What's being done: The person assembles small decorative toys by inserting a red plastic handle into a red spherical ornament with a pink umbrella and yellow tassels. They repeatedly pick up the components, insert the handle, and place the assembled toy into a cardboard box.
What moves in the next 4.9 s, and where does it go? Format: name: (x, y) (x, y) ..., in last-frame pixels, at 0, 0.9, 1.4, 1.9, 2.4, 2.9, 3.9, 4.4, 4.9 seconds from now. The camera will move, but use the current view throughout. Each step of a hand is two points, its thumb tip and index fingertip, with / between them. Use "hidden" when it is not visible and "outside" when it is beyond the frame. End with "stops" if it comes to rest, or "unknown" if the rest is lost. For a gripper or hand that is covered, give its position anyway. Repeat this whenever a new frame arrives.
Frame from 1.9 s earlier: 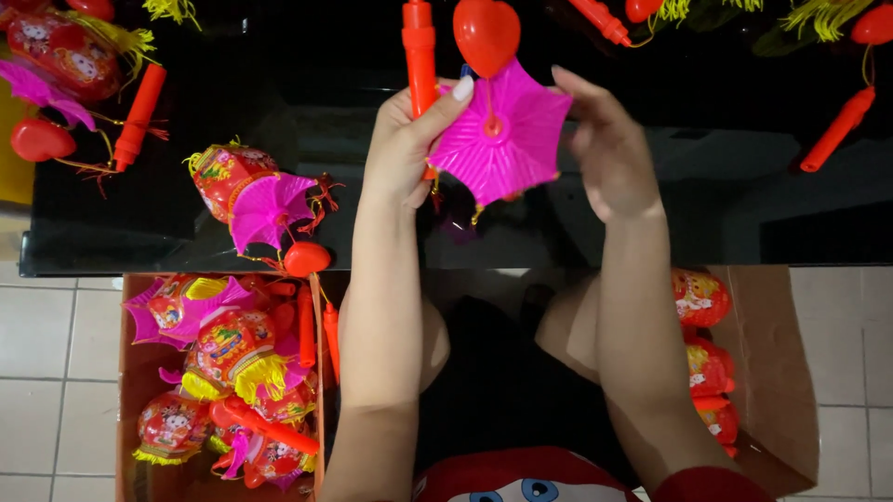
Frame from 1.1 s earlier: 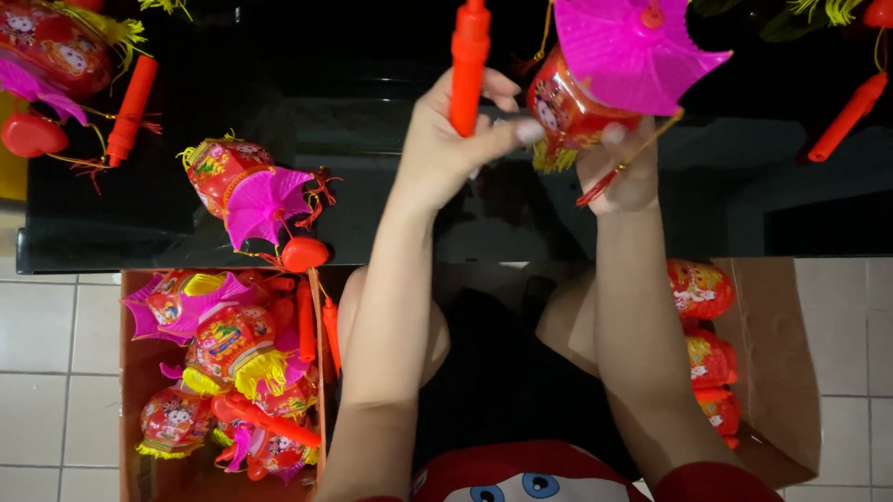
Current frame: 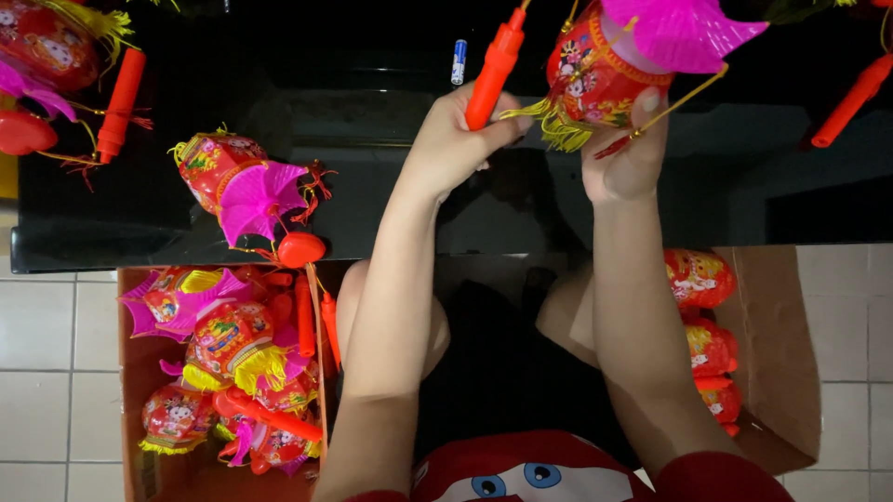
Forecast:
red lantern with pink umbrella top and yellow tassel: (610, 64) (603, 73) (578, 82) (603, 67) (535, 78) (539, 73) (464, 133) (482, 124) (482, 124)
red plastic tube handle: (494, 71) (508, 72) (509, 70) (462, 60) (494, 62) (471, 63) (414, 85) (461, 63) (504, 66)
left hand: (529, 126)/(516, 122) (537, 132)/(535, 92) (526, 120)/(513, 115) (507, 91)/(498, 50) (558, 138)/(516, 54) (545, 116)/(512, 63) (392, 44)/(432, 26) (451, 57)/(459, 37) (451, 54)/(469, 20)
right hand: (646, 105)/(632, 42) (636, 115)/(628, 49) (588, 122)/(599, 63) (687, 81)/(595, 31) (591, 111)/(534, 93) (515, 151)/(528, 126) (446, 151)/(463, 103) (509, 120)/(513, 99) (564, 95)/(544, 105)

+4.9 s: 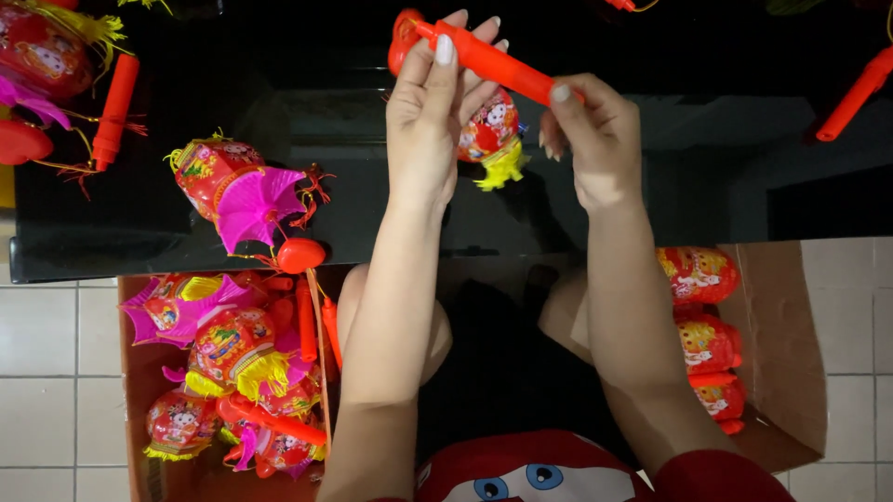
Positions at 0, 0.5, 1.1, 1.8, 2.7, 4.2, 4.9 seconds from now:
red plastic tube handle: (500, 66) (499, 68) (497, 69) (489, 75) (495, 73) (481, 71) (450, 93)
left hand: (445, 55)/(463, 19) (442, 55)/(455, 26) (440, 56)/(448, 34) (423, 51)/(437, 36) (441, 50)/(454, 36) (430, 48)/(443, 52) (428, 45)/(437, 72)
right hand: (562, 93)/(541, 103) (564, 102)/(549, 97) (559, 102)/(548, 118) (544, 113)/(543, 92) (566, 104)/(542, 85) (498, 120)/(510, 80) (525, 114)/(497, 76)

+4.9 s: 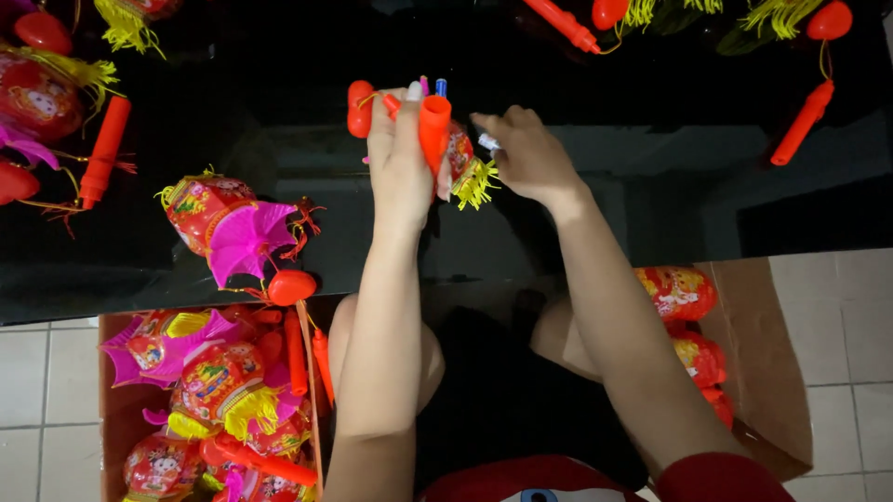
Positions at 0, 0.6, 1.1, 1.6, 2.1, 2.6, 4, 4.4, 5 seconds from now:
red plastic tube handle: (434, 132) (496, 149) (464, 137) (414, 130) (461, 143) (484, 147) (483, 162) (476, 139) (491, 142)
blue and white battery: (488, 142) (544, 108) hidden hidden hidden hidden hidden hidden hidden
blue and white battery: (441, 89) (441, 89) (441, 89) (489, 78) (540, 66) (525, 95) hidden hidden hidden
left hand: (413, 91)/(421, 114) (476, 111)/(470, 136) (444, 95)/(447, 123) (394, 90)/(409, 125) (441, 98)/(442, 130) (467, 103)/(466, 135) (438, 92)/(444, 77) (465, 99)/(442, 95) (478, 103)/(459, 81)
right hand: (504, 148)/(476, 113) (544, 119)/(573, 89) (524, 121)/(511, 87) (459, 107)/(444, 101) (535, 71)/(560, 2) (518, 104)/(555, 74) (482, 145)/(466, 133) (471, 150)/(465, 117) (480, 147)/(482, 109)

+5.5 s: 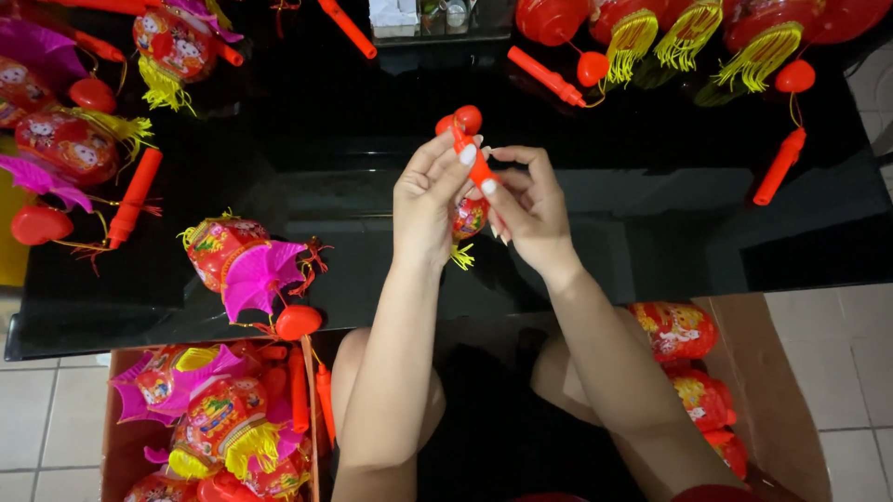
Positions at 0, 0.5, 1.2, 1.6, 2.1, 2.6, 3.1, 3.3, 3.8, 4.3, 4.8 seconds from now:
red plastic tube handle: (481, 173) (486, 172) (495, 198) (489, 194) (495, 190) (495, 197) (500, 204) (488, 192) (486, 200) stops
left hand: (471, 155)/(459, 131) (476, 161)/(464, 129) (480, 165)/(471, 131) (478, 170)/(475, 141) (480, 162)/(468, 141) (481, 164)/(478, 135) (472, 166)/(467, 129) (477, 162)/(463, 136) (470, 164)/(458, 133) (467, 163)/(459, 133) (459, 160)/(451, 134)
right hand: (489, 185)/(496, 158) (491, 186)/(496, 168) (492, 189)/(488, 179) (476, 220)/(492, 186) (487, 195)/(498, 175) (490, 202)/(492, 181) (498, 190)/(479, 175) (487, 194)/(489, 174) (484, 194)/(473, 173) (486, 193)/(474, 170) (492, 192)/(472, 179)

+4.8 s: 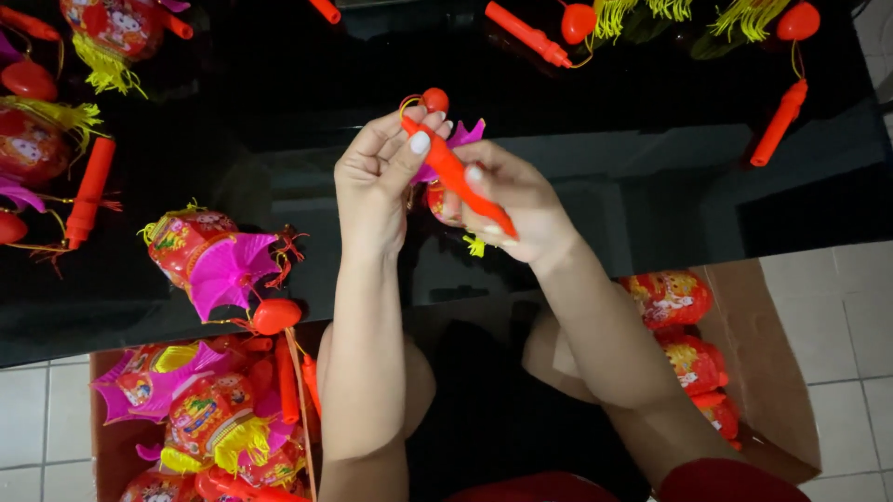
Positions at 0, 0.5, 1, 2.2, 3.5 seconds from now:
red lantern with pink umbrella top and yellow tassel: (446, 192) (446, 192) (459, 158) (477, 151) (430, 138)
red plastic tube handle: (465, 184) (452, 171) (513, 162) (588, 152) (555, 104)
left hand: (429, 137)/(419, 107) (432, 142)/(420, 112) (463, 172)/(418, 109) (505, 203)/(407, 95) (408, 146)/(414, 109)
right hand: (469, 171)/(447, 156) (460, 176)/(453, 163) (526, 148)/(490, 165) (602, 153)/(553, 197) (578, 107)/(526, 149)

